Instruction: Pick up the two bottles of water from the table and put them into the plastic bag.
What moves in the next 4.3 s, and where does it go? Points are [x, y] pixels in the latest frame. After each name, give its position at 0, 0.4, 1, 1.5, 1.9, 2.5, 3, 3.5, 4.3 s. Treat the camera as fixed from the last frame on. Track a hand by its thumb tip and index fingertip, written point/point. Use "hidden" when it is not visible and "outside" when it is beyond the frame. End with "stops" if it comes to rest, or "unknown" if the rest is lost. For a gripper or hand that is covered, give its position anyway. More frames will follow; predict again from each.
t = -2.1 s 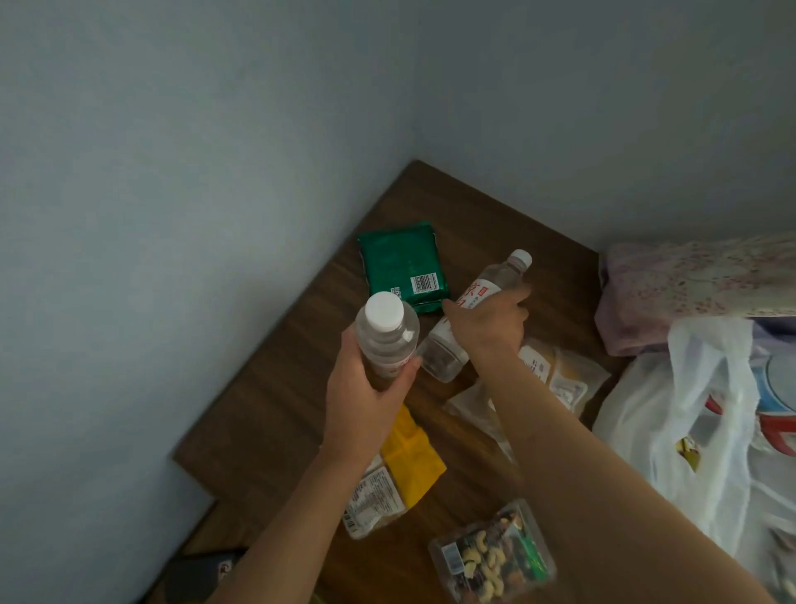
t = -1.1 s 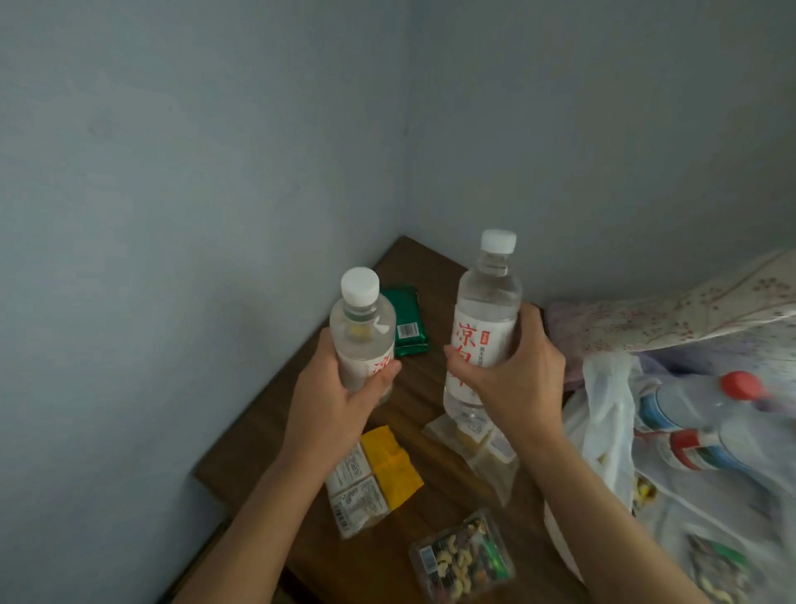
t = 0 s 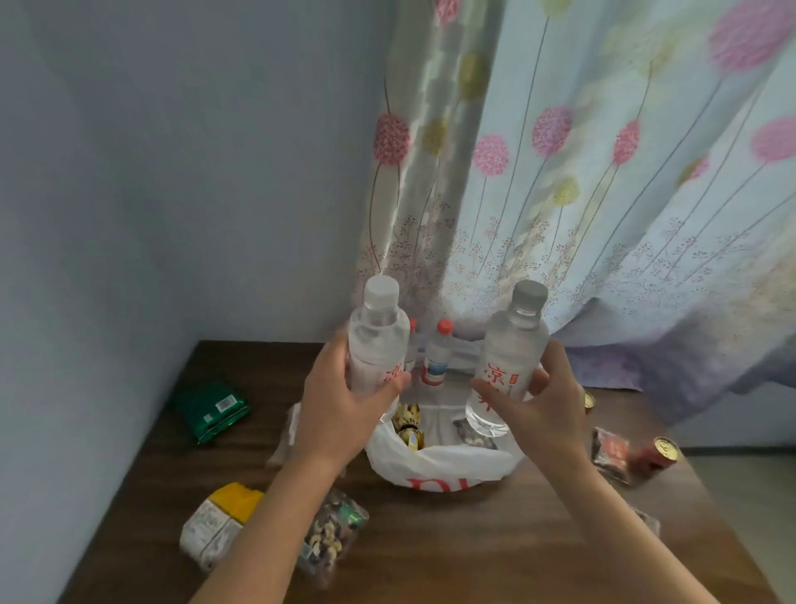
white-capped water bottle: [378, 351] [455, 348] [486, 338] [479, 339] [472, 355] [467, 365] stops
white-capped water bottle: [507, 361] [576, 369] [536, 342] [516, 341] [507, 352] [501, 354] [498, 357] stops
left hand: [413, 375]/[374, 328] [487, 372]/[453, 336] [508, 355]/[485, 329] [500, 351]/[479, 333] [490, 359]/[466, 347] [486, 370]/[456, 355] [482, 368]/[454, 355] [483, 371]/[457, 354] [493, 348]/[458, 327]
right hand: [472, 382]/[515, 342] [544, 380]/[587, 350] [517, 356]/[539, 332] [498, 353]/[521, 330] [489, 361]/[510, 339] [484, 364]/[503, 345] [482, 365]/[500, 343] [485, 368]/[499, 346] [523, 345]/[537, 320]

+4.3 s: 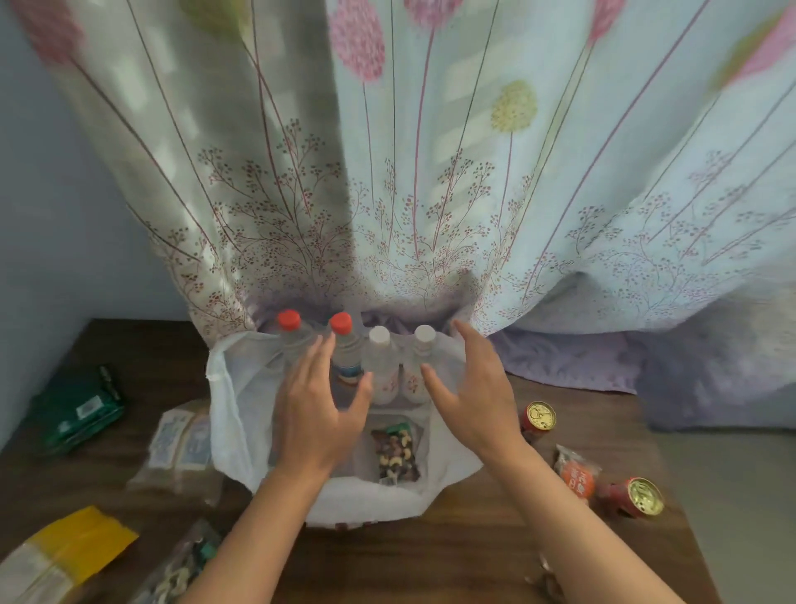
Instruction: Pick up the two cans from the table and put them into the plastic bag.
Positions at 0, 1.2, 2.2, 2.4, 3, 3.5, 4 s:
red can with gold lid: [536, 421] [536, 421] [536, 421] [536, 421] [535, 419] [536, 415] [605, 424]
red can with gold lid: [634, 497] [634, 497] [634, 497] [634, 497] [636, 499] [635, 498] [695, 457]
left hand: [368, 373]/[332, 332] [649, 595]/[630, 467] [585, 469]/[566, 410] [564, 459]/[552, 408] [542, 444]/[547, 409] [546, 438]/[548, 410] [620, 454]/[623, 422]
right hand: [424, 363]/[458, 319] outside [628, 519]/[652, 476] [620, 520]/[647, 479] [621, 514]/[640, 483] [618, 513]/[640, 482] [678, 476]/[701, 440]

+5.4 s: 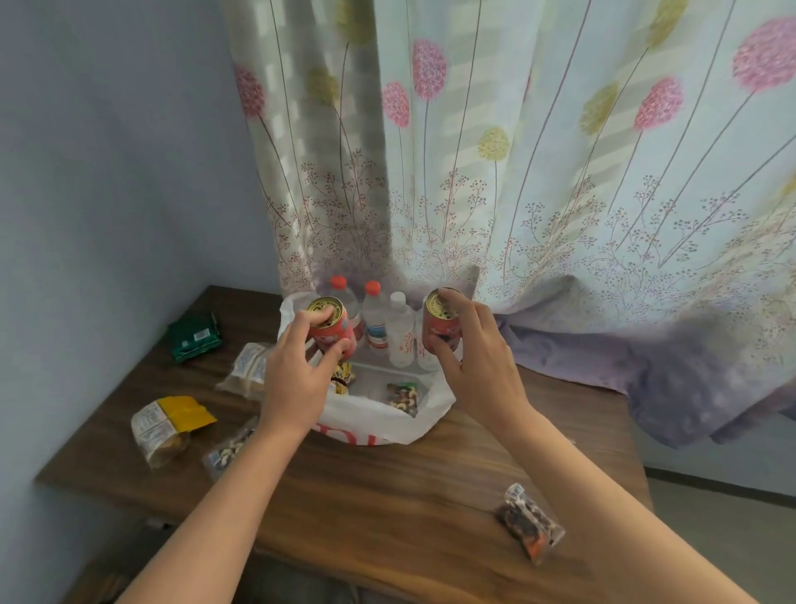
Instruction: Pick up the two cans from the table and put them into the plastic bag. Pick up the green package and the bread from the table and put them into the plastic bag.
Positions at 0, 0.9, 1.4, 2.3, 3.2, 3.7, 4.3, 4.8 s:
red can with gold lid: [330, 324] [318, 312] [331, 318] [343, 338] [346, 346] stops
red can with gold lid: [443, 319] [362, 315] [359, 319] [366, 347] stops
left hand: [346, 345]/[331, 318] [329, 329]/[325, 306] [339, 331]/[326, 301] [352, 350]/[339, 329] [354, 358]/[342, 339] [354, 356]/[343, 335] [339, 336]/[332, 311] [334, 369]/[330, 321]
right hand: [433, 337]/[443, 294] [348, 327]/[371, 296] [348, 331]/[367, 306] [357, 353]/[374, 334] [359, 357]/[376, 342] [357, 357]/[375, 339] [348, 338]/[380, 322] [359, 378]/[401, 345]

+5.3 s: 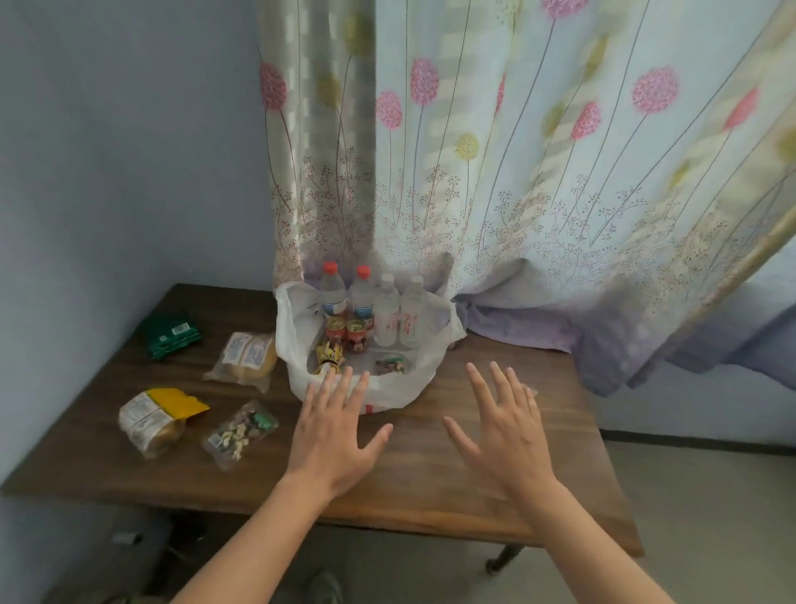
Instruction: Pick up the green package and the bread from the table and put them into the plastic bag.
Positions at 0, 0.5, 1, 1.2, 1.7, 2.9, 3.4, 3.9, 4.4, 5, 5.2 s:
bread in clear wrapper: [245, 357] [245, 357] [245, 357] [245, 357] [245, 357] [245, 357] [245, 357] [245, 357] [247, 352] [244, 351] [236, 339]
left hand: [390, 420]/[364, 368] [343, 470]/[308, 408] [173, 492]/[132, 433] [112, 488]/[70, 433] [118, 440]/[74, 400] [163, 306]/[139, 288] [188, 315]/[170, 297] [199, 325]/[170, 308] [201, 330]/[172, 312] [196, 334]/[176, 311] [192, 333]/[173, 307]
right hand: [445, 417]/[472, 366] [411, 453]/[436, 386] [256, 447]/[293, 378] [202, 450]/[243, 380] [168, 409]/[206, 351] [180, 322]/[208, 292] [202, 333]/[233, 310] [211, 350]/[247, 327] [215, 357]/[250, 330] [220, 359]/[242, 333] [214, 348]/[235, 321]

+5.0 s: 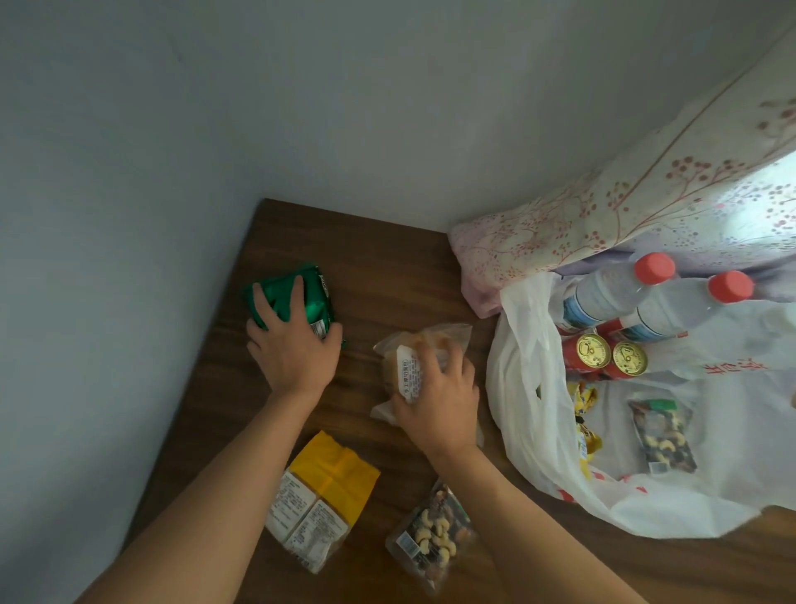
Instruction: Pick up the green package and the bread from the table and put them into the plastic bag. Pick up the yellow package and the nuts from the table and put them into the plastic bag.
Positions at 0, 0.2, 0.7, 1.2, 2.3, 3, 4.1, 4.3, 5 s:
green package: [290, 305] [286, 312] [276, 315] [432, 343] [710, 417] [616, 386] [620, 414] stops
bread in clear wrapper: [423, 371] [419, 364] [416, 343] [607, 372] outside [718, 403] [689, 443] stops
left hand: [335, 326]/[296, 282] [336, 336]/[297, 286] [332, 352]/[286, 285] [495, 404]/[460, 300] [776, 475]/[757, 380] [663, 429]/[644, 356] [753, 477]/[703, 373] [780, 504]/[729, 391] outside/[623, 588]
right hand: [393, 393]/[420, 341] [390, 388]/[418, 331] [380, 375]/[423, 303] [584, 415]/[645, 336] outside [716, 436]/[769, 381] [783, 465]/outside outside outside

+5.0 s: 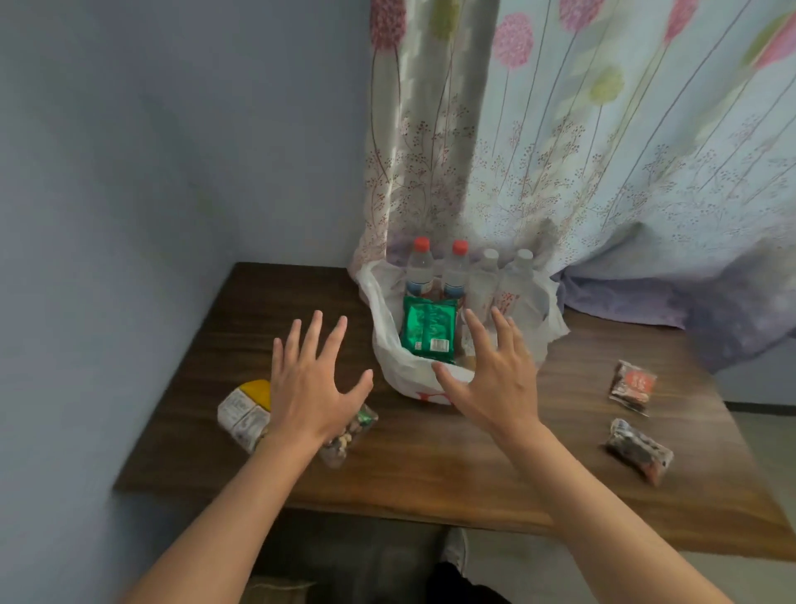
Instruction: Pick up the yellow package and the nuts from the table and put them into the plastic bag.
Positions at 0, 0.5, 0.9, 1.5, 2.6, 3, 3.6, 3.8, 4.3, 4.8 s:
yellow and white package: [247, 411] [247, 411] [247, 411] [247, 411] [248, 379] [293, 309] [430, 275] [444, 278] [438, 283] [440, 294]
clear packet of mixed nuts with green label: [348, 433] [348, 433] [348, 433] [348, 433] [325, 398] [408, 354] [515, 306] [518, 306] [499, 311] [488, 316]
left hand: [370, 367]/[342, 316] [259, 429]/[221, 388] [276, 425]/[232, 395] [281, 417]/[233, 385] [266, 406]/[228, 362] [310, 337]/[274, 284] [438, 306]/[423, 245] [450, 307]/[437, 251] [440, 309]/[433, 258] [447, 322]/[443, 267]
right hand: [436, 360]/[471, 312] [335, 411]/[363, 349] [313, 421]/[332, 364] [303, 463]/[323, 404] [307, 420]/[319, 379] [379, 372]/[401, 333] [493, 318]/[516, 284] [499, 314]/[523, 282] [483, 312]/[506, 289] [463, 313]/[498, 284]

